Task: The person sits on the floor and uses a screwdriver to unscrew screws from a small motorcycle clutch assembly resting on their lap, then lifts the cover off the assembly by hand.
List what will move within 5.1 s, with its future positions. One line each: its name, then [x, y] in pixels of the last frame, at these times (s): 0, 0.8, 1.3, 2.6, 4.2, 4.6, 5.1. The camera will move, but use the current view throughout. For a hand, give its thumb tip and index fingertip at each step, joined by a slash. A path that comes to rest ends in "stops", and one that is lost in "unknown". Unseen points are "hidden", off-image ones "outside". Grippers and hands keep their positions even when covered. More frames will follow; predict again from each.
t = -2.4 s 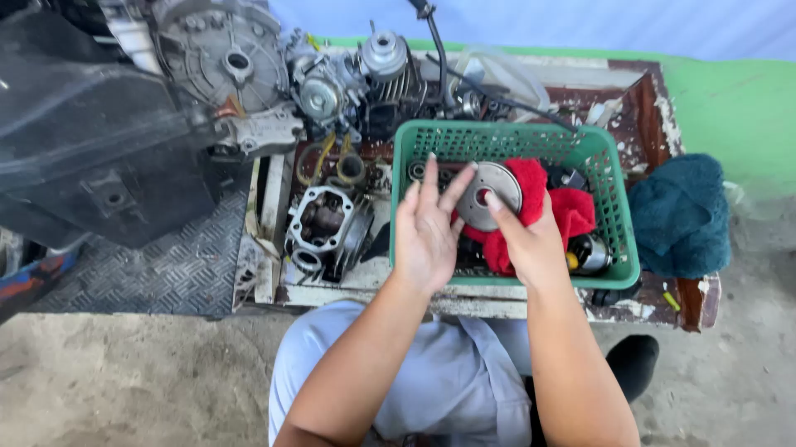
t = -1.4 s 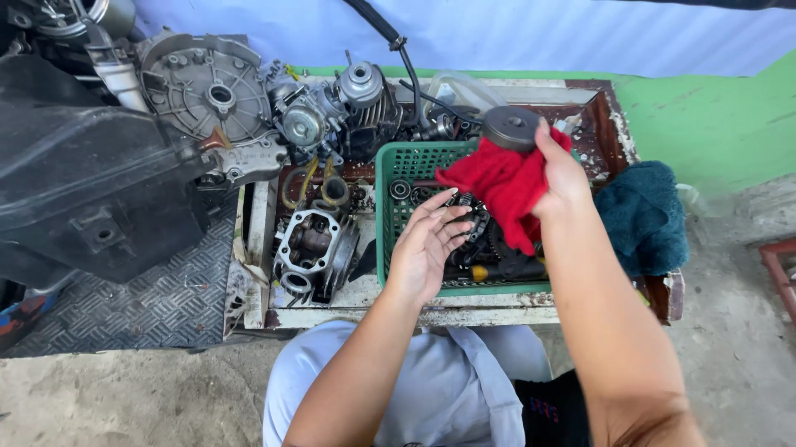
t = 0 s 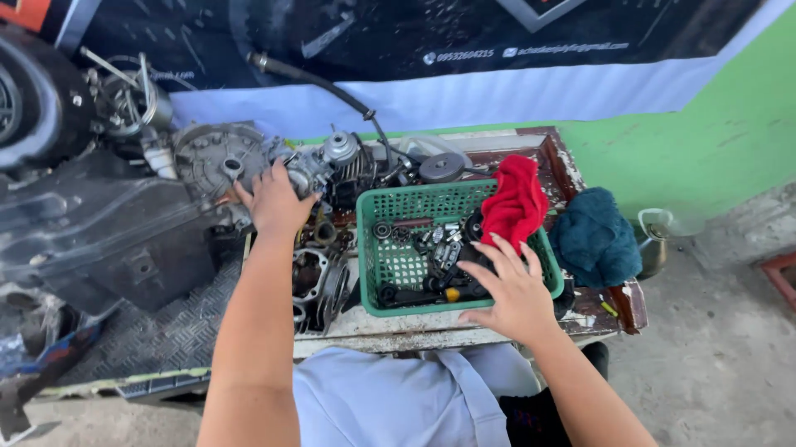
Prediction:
silver carburetor-like assembly with round cap: [302, 174] [307, 175] [439, 361] [454, 338] stops
left hand: [314, 196]/[277, 161] [316, 190]/[273, 166] [442, 380]/[420, 332] [468, 362]/[451, 297] [475, 360]/[463, 308] stops
right hand: [452, 324]/[460, 263] [470, 298]/[471, 273] [484, 303]/[478, 284] [471, 367]/[458, 321] outside [515, 308]/[507, 296] [473, 282]/[477, 264]

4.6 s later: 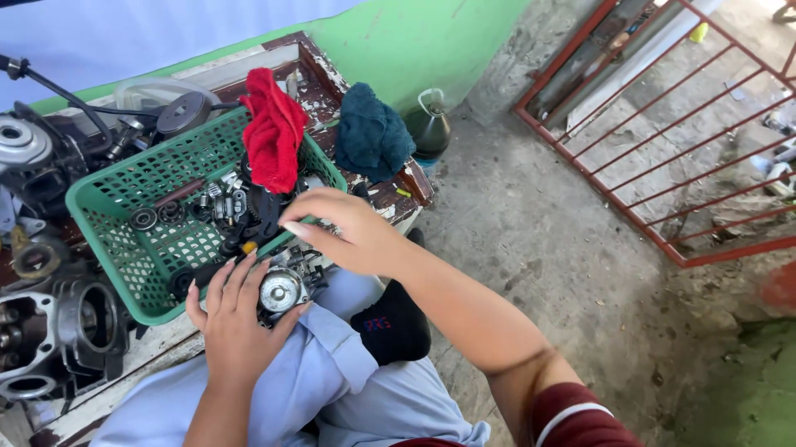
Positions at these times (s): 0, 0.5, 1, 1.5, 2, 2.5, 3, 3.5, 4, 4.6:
black and yellow screwdriver: [259, 242] [259, 242] [267, 241] [287, 195] [273, 204] [282, 211] [282, 211] [282, 211] [275, 217] [283, 218]
right hand: [304, 236]/[290, 228] [281, 225]/[275, 204] [285, 239]/[301, 214] [300, 185]/[298, 144] [324, 198]/[336, 173] [405, 199]/[395, 181] [668, 316]/[655, 315] [387, 314]/[387, 319] [282, 217]/[283, 205] [301, 221]/[302, 196]

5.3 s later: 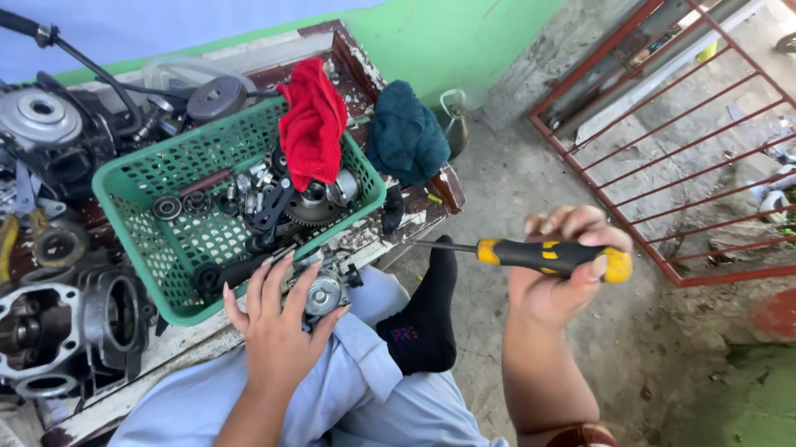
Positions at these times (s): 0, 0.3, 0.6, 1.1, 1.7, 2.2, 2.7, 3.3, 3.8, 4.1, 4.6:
silver carburetor-like assembly with round cap: [326, 289] [319, 288] [318, 289] [332, 286] [341, 276] [339, 275] [337, 273] [348, 269] stops
black and yellow screwdriver: [522, 255] [455, 267] [446, 319] [410, 336] [436, 312] [431, 317] [449, 320] [465, 331] [466, 303] [459, 295] [457, 292]
left hand: [344, 307]/[314, 265] [339, 305]/[315, 262] [343, 307]/[320, 266] [357, 303]/[328, 260] [363, 288]/[340, 251] [362, 286]/[339, 252] [360, 286]/[336, 250] [366, 286]/[352, 243] [367, 281]/[351, 246] [361, 284]/[351, 248] [347, 296]/[351, 249]
right hand: [585, 261]/[584, 236] [511, 265]/[501, 258] [527, 377]/[503, 362] [469, 397]/[452, 383] [511, 365]/[482, 350] [503, 374]/[478, 359] [512, 379]/[503, 346] [478, 339]/[463, 337] [465, 300]/[457, 305] [460, 301]/[454, 299] [463, 301]/[464, 286]

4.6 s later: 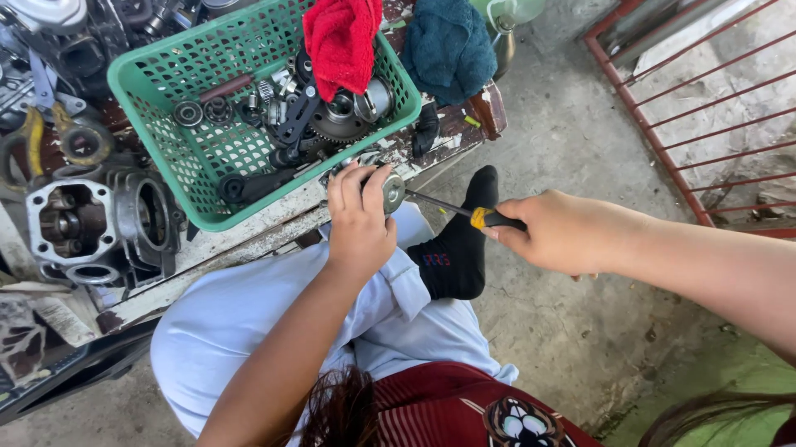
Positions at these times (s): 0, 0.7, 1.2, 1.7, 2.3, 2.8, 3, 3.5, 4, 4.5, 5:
silver carburetor-like assembly with round cap: [382, 190] [382, 195] [388, 199] [388, 197] [380, 194] [370, 192] [365, 193] [365, 188] [365, 188] [361, 188] [358, 186]
black and yellow screwdriver: [498, 222] [502, 236] [495, 247] [516, 240] [512, 247] [530, 259] [520, 253] [521, 238] [517, 248] [518, 250] [520, 237]
left hand: [379, 216]/[388, 165] [378, 216]/[396, 176] [389, 213]/[402, 169] [390, 213]/[401, 168] [388, 213]/[397, 159] [417, 197]/[407, 199] [417, 197]/[405, 200] [415, 194]/[404, 197] [414, 196]/[403, 195] [413, 207]/[408, 189] [413, 206]/[402, 199]
right hand: [506, 231]/[505, 217] [503, 249]/[500, 237] [495, 256]/[485, 233] [541, 274]/[503, 210] [531, 256]/[529, 244] [572, 245]/[575, 226] [561, 251]/[553, 217] [549, 264]/[562, 228] [545, 253]/[582, 227] [563, 262]/[575, 220] [584, 260]/[577, 201]

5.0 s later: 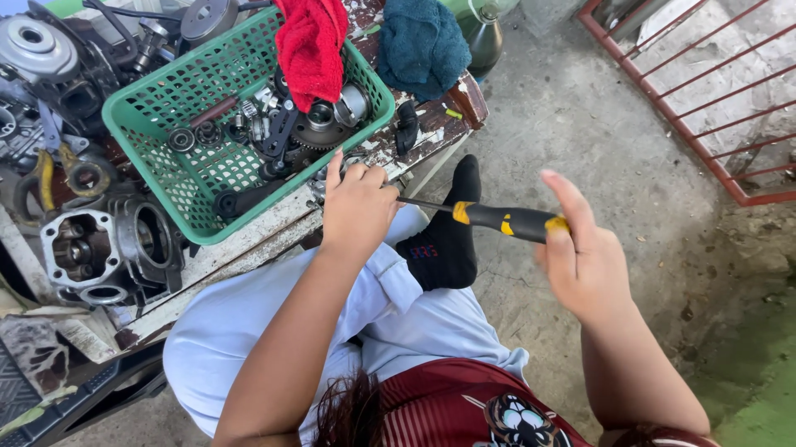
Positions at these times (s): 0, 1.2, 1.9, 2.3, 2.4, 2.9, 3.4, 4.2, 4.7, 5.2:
black and yellow screwdriver: [490, 217] [480, 215] [487, 228] [486, 228] [485, 234] [500, 236] [496, 230] [482, 256] [497, 219] [504, 220]
right hand: [552, 233]/[544, 176] [510, 248]/[532, 171] [544, 217]/[566, 155] [531, 223]/[547, 176] [522, 227]/[543, 184] [536, 226]/[541, 176] [555, 219]/[567, 167] [518, 258]/[520, 192] [513, 248]/[546, 184] [549, 217]/[558, 170]

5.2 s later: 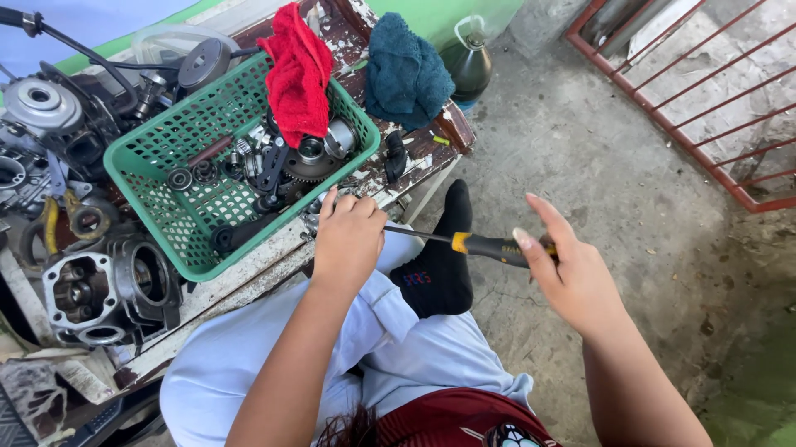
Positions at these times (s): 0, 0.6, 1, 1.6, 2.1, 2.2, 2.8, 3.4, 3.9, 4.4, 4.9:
silver carburetor-like assembly with round cap: [336, 216] [334, 218] [338, 219] [347, 222] [353, 249] [353, 249] [353, 249] [361, 246] [355, 239] [347, 246] [350, 240]
black and yellow screwdriver: [484, 247] [489, 232] [552, 222] [481, 244] [472, 249] [469, 252] [460, 248] [463, 248] [484, 257] stops
left hand: [384, 225]/[379, 220] [383, 228]/[376, 225] [389, 226]/[385, 226] [372, 222]/[361, 222] [296, 287]/[290, 283] [280, 292]/[277, 285] [266, 282]/[256, 269] [397, 273]/[385, 227] [379, 245]/[372, 210] [358, 234]/[357, 209] [377, 277]/[362, 208]
right hand: [525, 242]/[532, 197] [533, 231]/[532, 191] [594, 237]/[637, 204] [511, 260]/[546, 261] [505, 261]/[537, 263] [498, 261]/[531, 261] [492, 255]/[521, 252] [494, 256]/[526, 252] [526, 261]/[561, 244] [514, 269]/[555, 253] [512, 270]/[560, 264]

